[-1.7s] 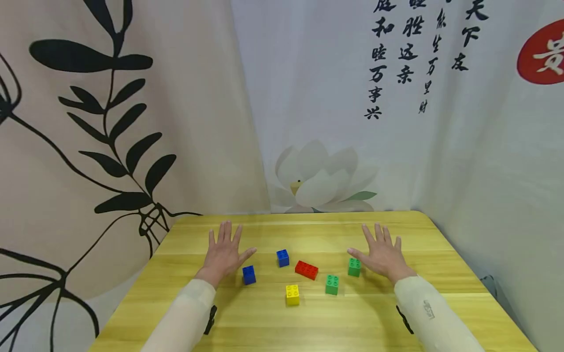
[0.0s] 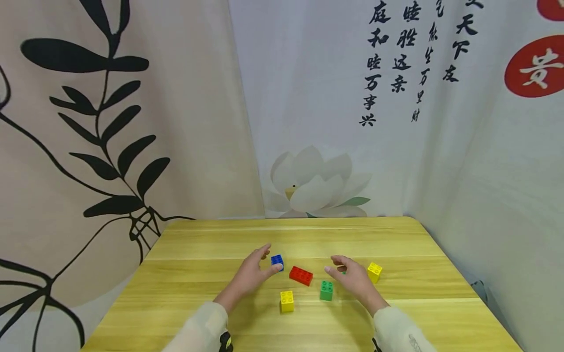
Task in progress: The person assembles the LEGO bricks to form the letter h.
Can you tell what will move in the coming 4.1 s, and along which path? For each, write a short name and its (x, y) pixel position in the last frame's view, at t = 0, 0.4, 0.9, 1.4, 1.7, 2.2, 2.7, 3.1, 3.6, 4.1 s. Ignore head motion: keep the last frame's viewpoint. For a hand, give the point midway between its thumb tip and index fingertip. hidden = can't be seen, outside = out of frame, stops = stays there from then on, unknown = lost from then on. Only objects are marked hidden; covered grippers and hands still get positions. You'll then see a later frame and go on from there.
yellow square LEGO brick: (287, 301) (287, 301) (287, 301) (288, 300) (290, 298) (291, 292) (292, 290) (292, 291) (291, 292) (293, 296)
green square LEGO brick: (326, 290) (326, 290) (326, 291) (326, 290) (326, 290) (324, 289) (317, 281) (305, 277) (295, 279) (291, 281)
left hand: (271, 254) (279, 280) (281, 298) (282, 299) (284, 296) (286, 293) stops
right hand: (322, 263) (320, 278) (323, 287) (323, 290) (322, 289) (320, 287) (313, 280) (300, 275) (292, 276) (286, 279)

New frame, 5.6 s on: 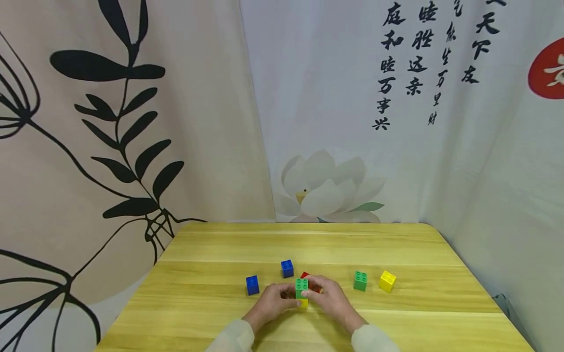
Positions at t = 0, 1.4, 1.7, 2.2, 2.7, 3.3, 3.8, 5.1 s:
left hand: (297, 297) (282, 285) (279, 270) (290, 248) (313, 239) (344, 259) (350, 271) (355, 275)
right hand: (298, 284) (309, 279) (318, 271) (333, 260) (348, 253) (377, 255) (389, 269) (386, 279)

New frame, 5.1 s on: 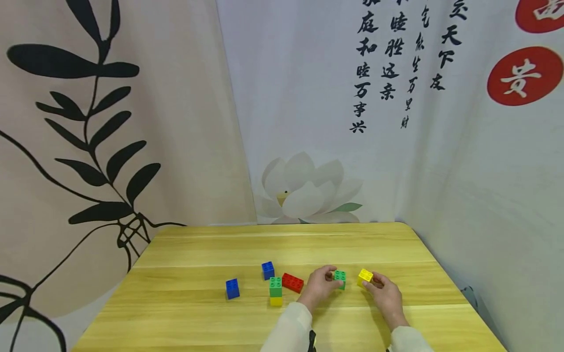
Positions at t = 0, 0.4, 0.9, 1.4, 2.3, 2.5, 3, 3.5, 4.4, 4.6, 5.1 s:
green square LEGO brick: (340, 280) (340, 283) (339, 291) (333, 296) (334, 298) stops
yellow square LEGO brick: (365, 278) (365, 277) (359, 276) (348, 269) (336, 283) (336, 284) stops
left hand: (334, 275) (334, 280) (333, 290) (328, 295) stops
right hand: (364, 277) (363, 277) (358, 273) (346, 268) (333, 280) stops

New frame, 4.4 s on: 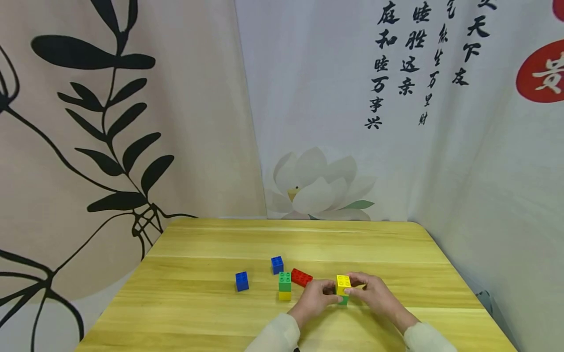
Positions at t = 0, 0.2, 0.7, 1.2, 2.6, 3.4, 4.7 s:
left hand: (337, 293) (337, 293) (337, 292) (337, 287) (298, 237) (277, 247) (278, 272)
right hand: (339, 281) (339, 281) (340, 281) (344, 283) (339, 252) (315, 245) (303, 273)

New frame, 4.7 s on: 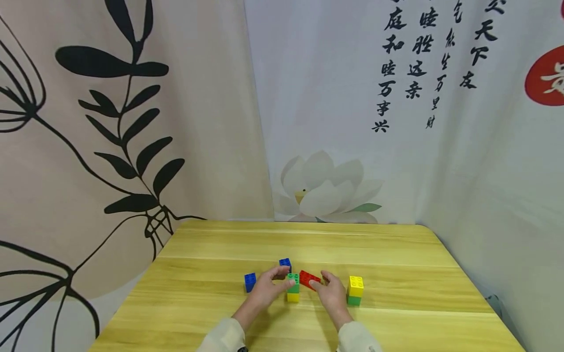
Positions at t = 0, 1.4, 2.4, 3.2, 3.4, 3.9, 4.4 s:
yellow square LEGO brick: (293, 297) (295, 298) (295, 298) (296, 298) (298, 297) (303, 296) (313, 297)
green square LEGO brick: (293, 283) (295, 283) (295, 282) (296, 283) (298, 283) (303, 282) (313, 282)
long red LEGO brick: (309, 280) (311, 279) (308, 276) (312, 253) (317, 251) (326, 256) (333, 263)
left hand: (287, 273) (289, 277) (290, 280) (291, 281) (293, 281) (298, 280) (308, 281)
right hand: (311, 275) (310, 281) (306, 278) (311, 255) (318, 252) (326, 257) (333, 262)

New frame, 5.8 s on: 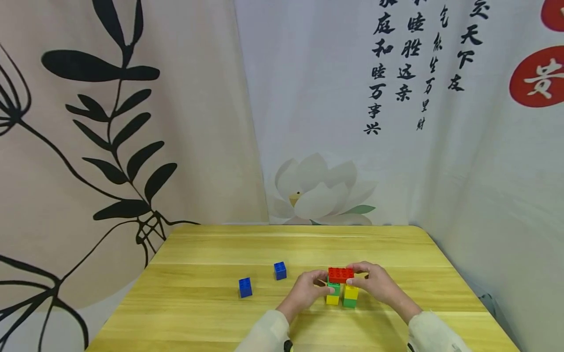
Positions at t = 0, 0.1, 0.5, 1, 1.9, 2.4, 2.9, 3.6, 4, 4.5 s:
yellow square LEGO brick: (332, 300) (332, 300) (333, 300) (332, 300) (332, 300) (332, 300) (331, 300) (331, 300) (325, 300) (310, 300)
green square LEGO brick: (334, 289) (334, 290) (335, 291) (333, 291) (333, 291) (333, 291) (332, 292) (332, 292) (326, 291) (310, 291)
green square LEGO brick: (350, 303) (350, 303) (350, 303) (350, 303) (350, 303) (350, 303) (350, 303) (350, 303) (343, 301) (328, 301)
yellow square LEGO brick: (352, 292) (352, 292) (352, 292) (352, 292) (352, 292) (352, 292) (352, 291) (353, 293) (345, 292) (330, 291)
long red LEGO brick: (341, 276) (341, 276) (341, 277) (341, 277) (341, 279) (339, 279) (339, 280) (339, 279) (333, 279) (316, 278)
left hand: (329, 282) (329, 283) (329, 277) (328, 274) (330, 276) (328, 277) (330, 277) (330, 277) (323, 277) (307, 276)
right hand: (341, 273) (340, 274) (340, 275) (340, 277) (340, 278) (340, 278) (345, 285) (342, 280) (336, 279) (319, 277)

